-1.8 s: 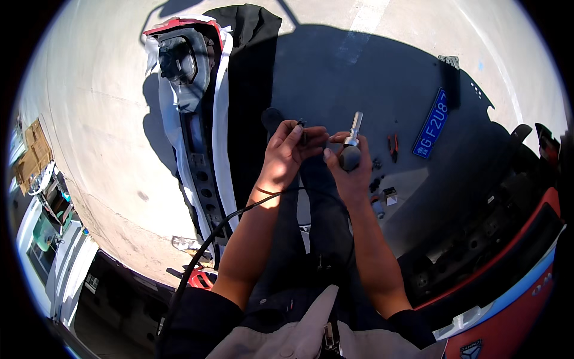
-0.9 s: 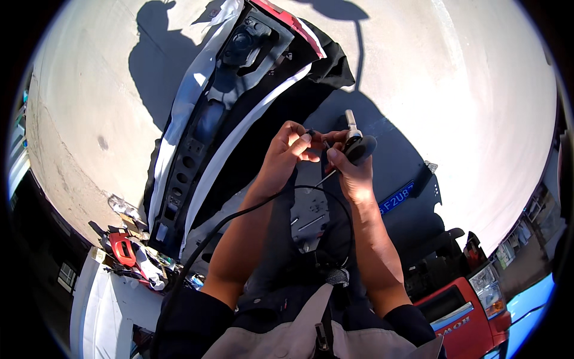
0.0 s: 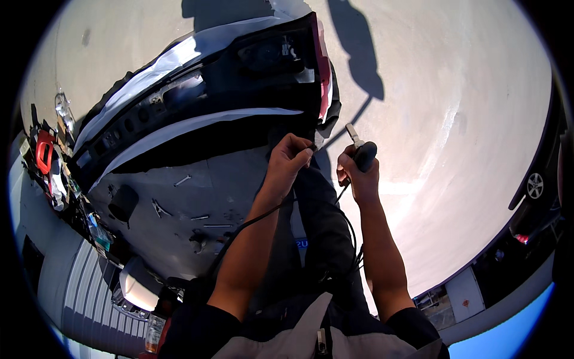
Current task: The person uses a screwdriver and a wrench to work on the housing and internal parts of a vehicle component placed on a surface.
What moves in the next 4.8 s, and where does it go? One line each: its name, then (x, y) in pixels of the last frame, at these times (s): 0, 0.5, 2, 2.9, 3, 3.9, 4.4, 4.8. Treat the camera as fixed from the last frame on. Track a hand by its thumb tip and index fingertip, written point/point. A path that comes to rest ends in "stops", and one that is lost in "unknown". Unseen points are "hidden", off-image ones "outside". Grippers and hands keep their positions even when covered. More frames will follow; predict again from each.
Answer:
screwdriver with black and grey handle: (362, 160) (373, 121) (309, 65) (363, 71) (363, 72) (375, 49) (318, 29) (322, 40)
metal socket wrench: (354, 137) (372, 101) (298, 51) (358, 66) (357, 69) (353, 81) stops
left hand: (310, 153)/(304, 150) (305, 98)/(306, 94) (320, 86)/(322, 75) (331, 90)/(319, 75) (329, 92)/(316, 77) (330, 88)/(321, 77) stops
right hand: (340, 155)/(341, 159) (355, 116)/(361, 115) (307, 61)/(302, 52) (358, 78)/(362, 73) (357, 79)/(360, 74) (372, 41)/(371, 40) (315, 22)/(313, 24) (318, 39)/(317, 35)

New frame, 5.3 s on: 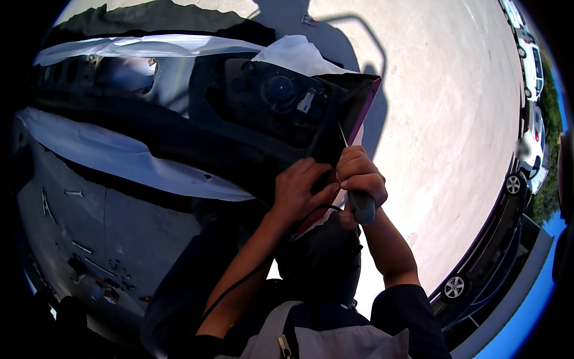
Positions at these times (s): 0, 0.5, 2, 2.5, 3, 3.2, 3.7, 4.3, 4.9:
screwdriver with black and grey handle: (358, 193) (409, 63) (377, 27) (429, 4) (383, 12) (380, 19) (387, 24) (368, 27) (344, 36)
right hand: (332, 216)/(346, 184) (478, 69)/(416, 40) (397, 27)/(390, 24) outside outside (397, 8)/(376, 7) (392, 23)/(356, 25) (371, 10)/(361, 7) (342, 17)/(338, 33)

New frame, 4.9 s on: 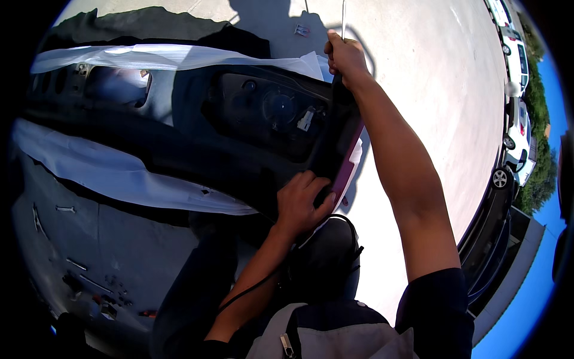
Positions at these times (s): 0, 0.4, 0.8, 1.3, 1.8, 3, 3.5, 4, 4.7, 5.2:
screwdriver with black and grey handle: (342, 49) (352, 59) (360, 57) (418, 113) (401, 143) (343, 142) (387, 107) (369, 95) (366, 96) (366, 198)
red and black vehicle bumper: (176, 109) (176, 109) (176, 109) (176, 109) (176, 109) (176, 109) (176, 109) (163, 107) (165, 99) (177, 101)
small dark screws and clips: hidden hidden hidden hidden hidden (326, 156) (316, 129) hidden hidden hidden
left hand: (333, 196)/(327, 184) (334, 193)/(327, 185) (334, 194)/(328, 187) (331, 191)/(325, 184) (324, 186)/(318, 177) (303, 146)/(336, 126) (316, 132)/(322, 114) (339, 65)/(346, 66) (362, 141)/(355, 108) (360, 127)/(351, 102)
right hand: (340, 30)/(336, 45) (352, 23)/(346, 36) (366, 17)/(357, 27) (439, 81)/(425, 88) (400, 117)/(386, 124) (328, 164)/(334, 147) (373, 112)/(380, 113) (369, 107)/(376, 102) (365, 103)/(371, 112) (362, 191)/(347, 197)

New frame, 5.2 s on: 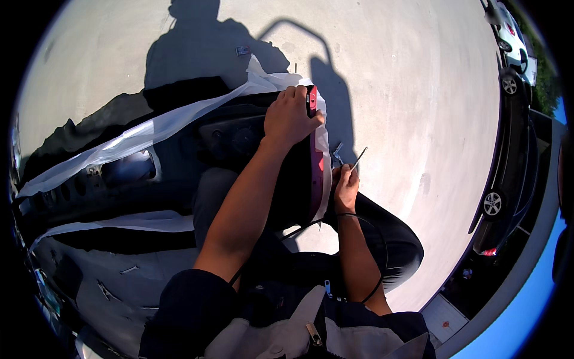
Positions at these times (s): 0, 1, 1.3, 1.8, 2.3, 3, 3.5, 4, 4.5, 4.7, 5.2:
screwdriver with black and grey handle: (353, 167) (332, 202) (329, 202) (350, 190) (320, 91) (308, 100) (317, 94) (346, 88) (313, 93) (314, 100) (336, 87)
small dark screws and clips: hidden hidden hidden hidden hidden hidden hidden (290, 87) (297, 88) (300, 88) (308, 88)
left hand: (318, 116)/(302, 97) (322, 107)/(303, 99) (317, 114)/(302, 102) (315, 113)/(301, 103) (315, 116)/(303, 103) (320, 115)/(307, 106) (318, 116)/(303, 104) (281, 82)/(295, 77) (296, 89)/(306, 84) (298, 88)/(307, 87) (308, 87)/(308, 85)
right hand: (346, 163)/(338, 173) (326, 197)/(318, 192) (324, 198)/(314, 193) (343, 181)/(334, 184) (316, 99)/(324, 101) (316, 102)/(322, 102) (306, 98)/(318, 106) (327, 93)/(330, 97) (305, 98)/(307, 88) (306, 101)/(309, 92) (312, 90)/(310, 91)

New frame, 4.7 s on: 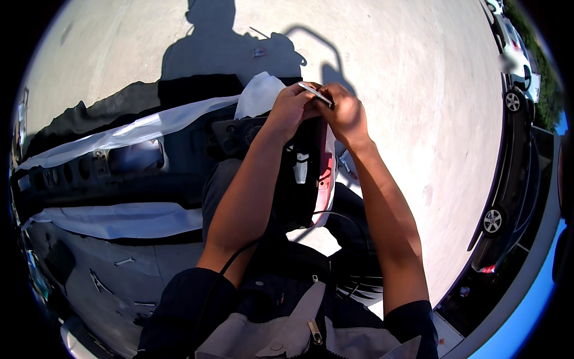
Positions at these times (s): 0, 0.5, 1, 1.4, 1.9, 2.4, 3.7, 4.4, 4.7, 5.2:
screwdriver with black and grey handle: (327, 101) (349, 90) (352, 101) (341, 108) (338, 108) (337, 110) (336, 105) (395, 137) (402, 135) (386, 117)
left hand: (313, 90)/(321, 90) (322, 89)/(323, 88) (313, 93)/(310, 90) (319, 95)/(316, 96) (320, 95)/(317, 97) (322, 96)/(320, 99) (325, 97)/(322, 101) (326, 95)/(326, 97) stops
right hand: (320, 102)/(323, 94) (326, 93)/(324, 93) (334, 102)/(334, 97) (328, 112)/(332, 104) (328, 108)/(331, 102) (330, 109)/(333, 102) (330, 106)/(335, 100) (385, 126)/(382, 127) (397, 141)/(396, 129) (391, 124)/(389, 110)

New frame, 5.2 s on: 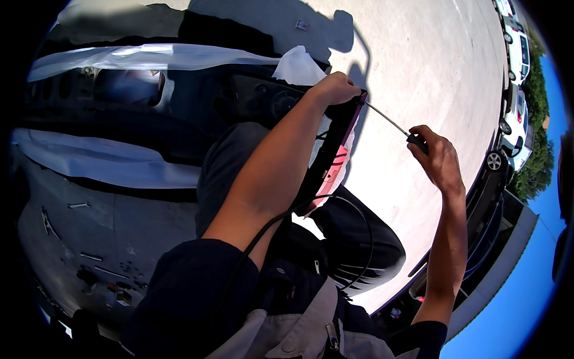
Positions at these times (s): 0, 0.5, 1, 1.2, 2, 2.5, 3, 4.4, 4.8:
screwdriver with black and grey handle: (410, 137) (413, 125) (418, 116) (419, 115) (420, 117) (421, 114) (421, 116) stops
left hand: (359, 94)/(354, 93) (360, 92)/(358, 90) (363, 93)/(356, 91) (362, 95)/(353, 93) (366, 97)/(359, 95) (364, 96)/(357, 93) (363, 96)/(358, 95) (352, 105)/(353, 96) (352, 104)/(355, 96)
right hand: (413, 144)/(415, 132) (418, 133)/(418, 117) (429, 126)/(429, 111) (431, 124)/(434, 110) (435, 126)/(440, 108) (437, 121)/(443, 109) (437, 119)/(445, 109) (431, 127)/(434, 114) (433, 129)/(440, 114)

